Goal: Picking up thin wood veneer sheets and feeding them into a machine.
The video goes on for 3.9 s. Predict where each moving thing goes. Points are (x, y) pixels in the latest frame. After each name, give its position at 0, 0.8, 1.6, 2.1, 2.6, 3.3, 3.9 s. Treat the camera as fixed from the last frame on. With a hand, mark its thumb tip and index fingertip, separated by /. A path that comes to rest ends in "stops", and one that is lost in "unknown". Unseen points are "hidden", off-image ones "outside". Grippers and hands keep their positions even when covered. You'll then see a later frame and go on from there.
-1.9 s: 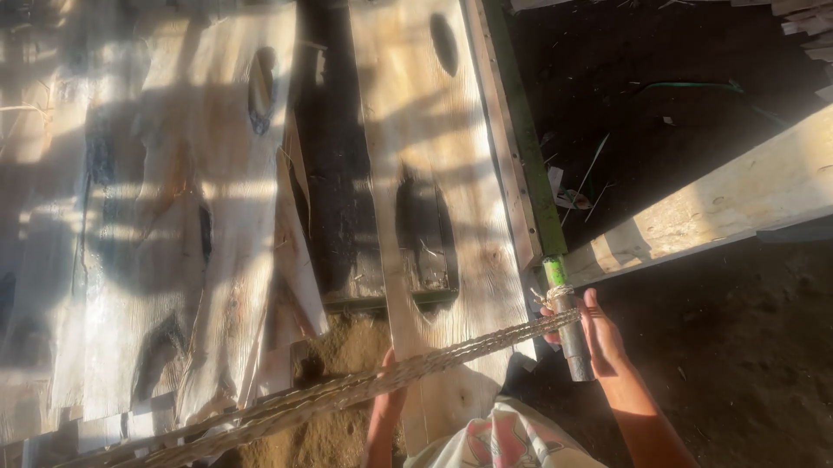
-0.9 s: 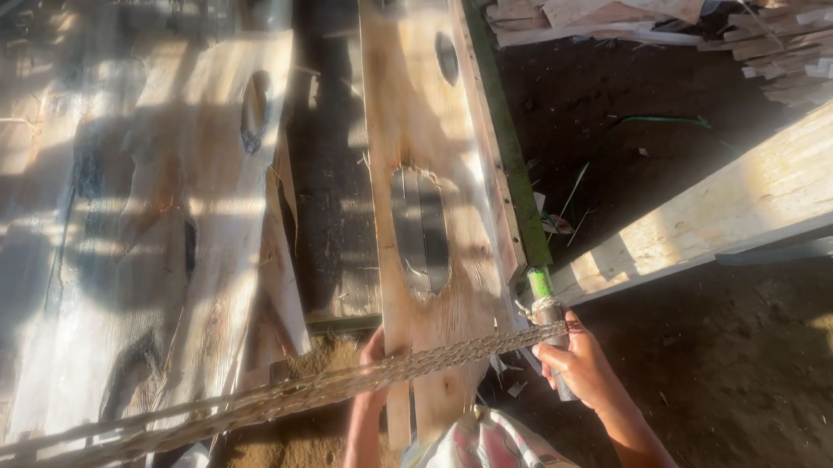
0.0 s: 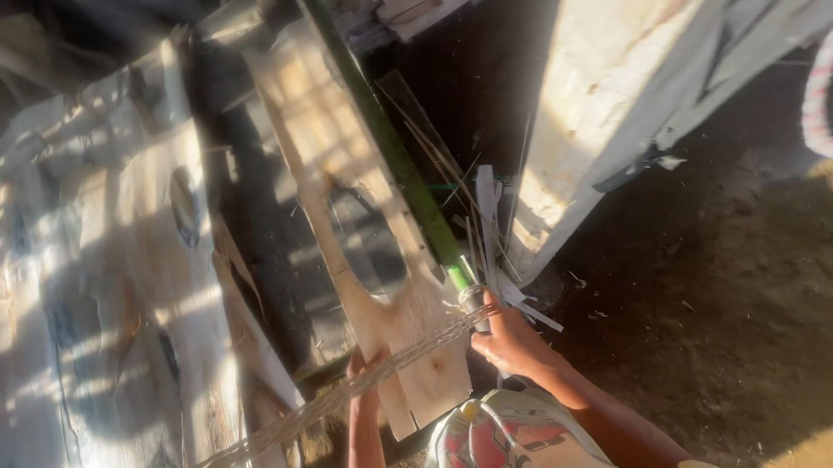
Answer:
wide veneer sheet with oval hole: (349, 208) (351, 209) (365, 198) (368, 203) (364, 203) (355, 201) (333, 218)
green cutter blade lever with metal handle: (404, 182) (402, 180) (427, 188) (431, 194) (432, 202) (423, 173) (423, 173)
left hand: (383, 351)/(378, 335) (377, 367)/(367, 349) (393, 352)/(385, 330) (400, 328)/(384, 315) (393, 316)/(376, 299) (367, 330)/(380, 331) (385, 256)/(374, 251)
right hand: (475, 337)/(478, 297) (483, 342)/(478, 295) (497, 328)/(494, 288) (494, 324)/(497, 292) (495, 324)/(495, 299) (483, 318)/(483, 300) (410, 361)/(401, 324)

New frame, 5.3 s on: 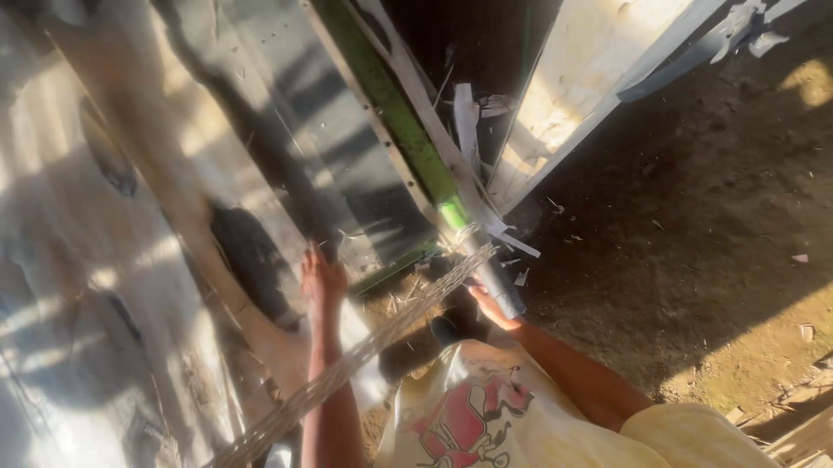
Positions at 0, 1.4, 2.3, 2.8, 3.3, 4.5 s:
wide veneer sheet with oval hole: (202, 202) (242, 209) (223, 259) (205, 267) (216, 254) (257, 262)
narrow veneer strip: hidden (439, 97) (292, 59) (256, 91) stops
left hand: (334, 261)/(308, 238) (405, 269)/(389, 234) (294, 392)/(294, 385) (285, 406)/(292, 398) (306, 402)/(303, 385) outside/(208, 462)
right hand: (469, 287)/(471, 273) (499, 204)/(492, 201) (385, 162)/(390, 108) (425, 282)/(427, 279) (334, 312)/(333, 295) (255, 277)/(267, 273)

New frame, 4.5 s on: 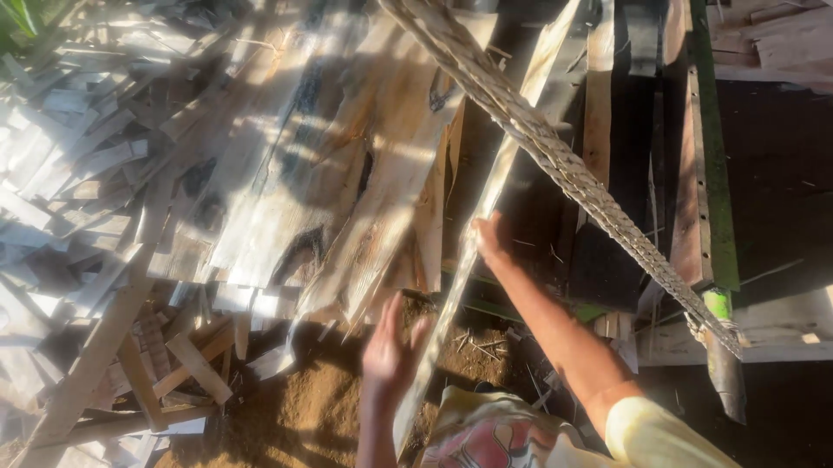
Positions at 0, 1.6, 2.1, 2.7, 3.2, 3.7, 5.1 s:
wide veneer sheet with oval hole: (484, 214) (453, 243) (457, 238) (461, 172) (457, 188) stops
green cutter blade lever with metal handle: (707, 182) (707, 182) (707, 182) (707, 182) (707, 182) (707, 182) (669, 221)
narrow veneer strip: (599, 110) (599, 110) (599, 110) (608, 96) (623, 114) (609, 156) (476, 179)
right hand: (474, 222)/(482, 227) (543, 280)/(551, 273) (529, 227)/(540, 217) (585, 207)/(617, 193) (603, 231)/(601, 231) (641, 350)/(633, 355) (650, 366)/(661, 350)

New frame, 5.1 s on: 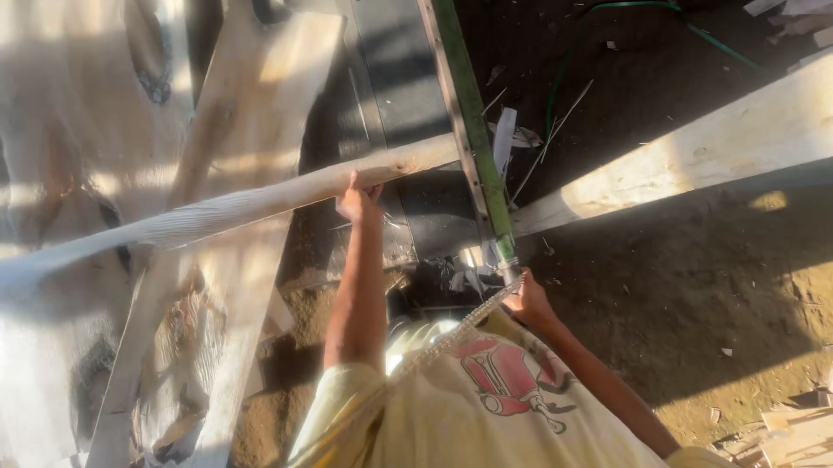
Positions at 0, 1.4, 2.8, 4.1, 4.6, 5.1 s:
green cutter blade lever with metal handle: (474, 143) (492, 127) (500, 138) (492, 129) (481, 122) (479, 115)
narrow veneer strip: (241, 208) (394, 141) (413, 155) (407, 142) (394, 115) (390, 109)
left hand: (359, 176)/(353, 176) (410, 275)/(393, 243) (442, 298)/(443, 297) (406, 168)/(399, 183) (396, 157)/(387, 160) (391, 145)/(387, 156)
right hand: (516, 302)/(520, 277) (523, 310)/(532, 296) (530, 307)/(531, 288) stops

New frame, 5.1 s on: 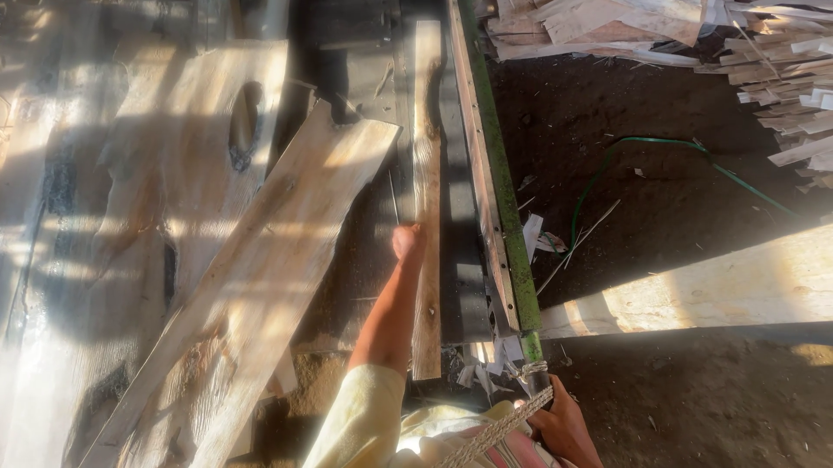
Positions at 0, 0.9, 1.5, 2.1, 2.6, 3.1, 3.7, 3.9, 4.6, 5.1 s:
green cutter blade lever with metal handle: (502, 214) (503, 218) (507, 216) (514, 210) (524, 221) (528, 222) (529, 241) (526, 249) stops
narrow veneer strip: (427, 195) (431, 201) (414, 211) (406, 214) (393, 231) (398, 236) (343, 274) (340, 280) (377, 280) (361, 294)
left hand: (422, 224)/(417, 233) (422, 233)/(418, 232) (403, 248)/(405, 244) (397, 305)/(385, 273) (379, 303)/(383, 292) (402, 318)/(400, 316) (315, 403)/(308, 383) (308, 418)/(300, 399) (315, 413)/(308, 386) (311, 338)/(309, 334)
right hand: (520, 401)/(532, 383) (517, 398)/(531, 383) (526, 403)/(533, 380) (535, 406)/(542, 378) (540, 415)/(550, 391) (543, 415)/(551, 396) (549, 435)/(553, 406) (548, 443)/(552, 410) (546, 439)/(554, 406) (541, 434)/(550, 406)

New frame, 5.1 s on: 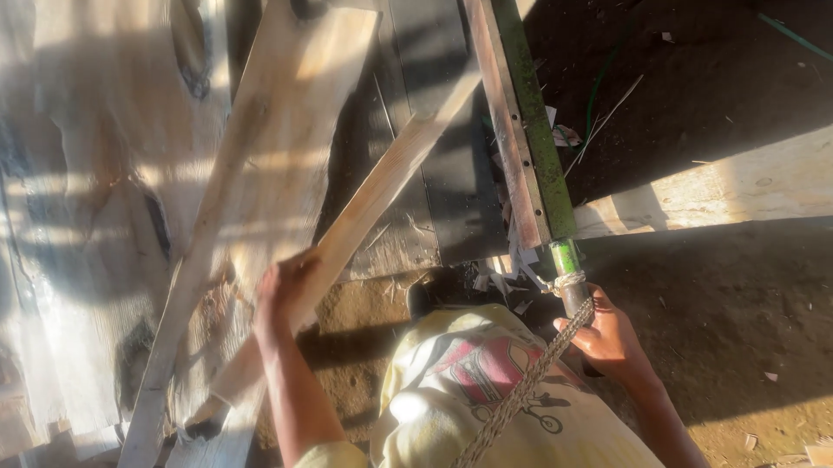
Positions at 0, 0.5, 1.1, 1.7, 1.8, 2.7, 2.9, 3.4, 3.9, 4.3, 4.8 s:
green cutter blade lever with metal handle: (535, 143) (520, 147) (519, 140) (526, 136) (524, 132) (532, 136) (527, 130) (516, 148) (528, 145) (507, 145) (516, 145)
narrow veneer strip: (358, 214) (408, 160) (353, 168) (417, 178) (414, 176) (441, 138) (455, 114) (460, 116) stops
left hand: (315, 266)/(312, 262) (327, 172)/(329, 166) (337, 165)/(336, 163) (416, 233)/(391, 216) (423, 267)/(395, 245) (461, 245)/(442, 215) (468, 216)/(452, 189) (468, 197)/(457, 172) (469, 196)/(458, 173) (481, 187)/(464, 183) (474, 192)/(464, 180)
right hand: (559, 323)/(566, 296) (552, 312)/(568, 286) (536, 304)/(556, 282) (552, 314)/(565, 291) (551, 316)/(564, 293) (565, 319)/(570, 282) (560, 314)/(565, 279) (553, 317)/(556, 279) (569, 318)/(574, 286) (535, 306)/(543, 285) (544, 318)/(551, 294)

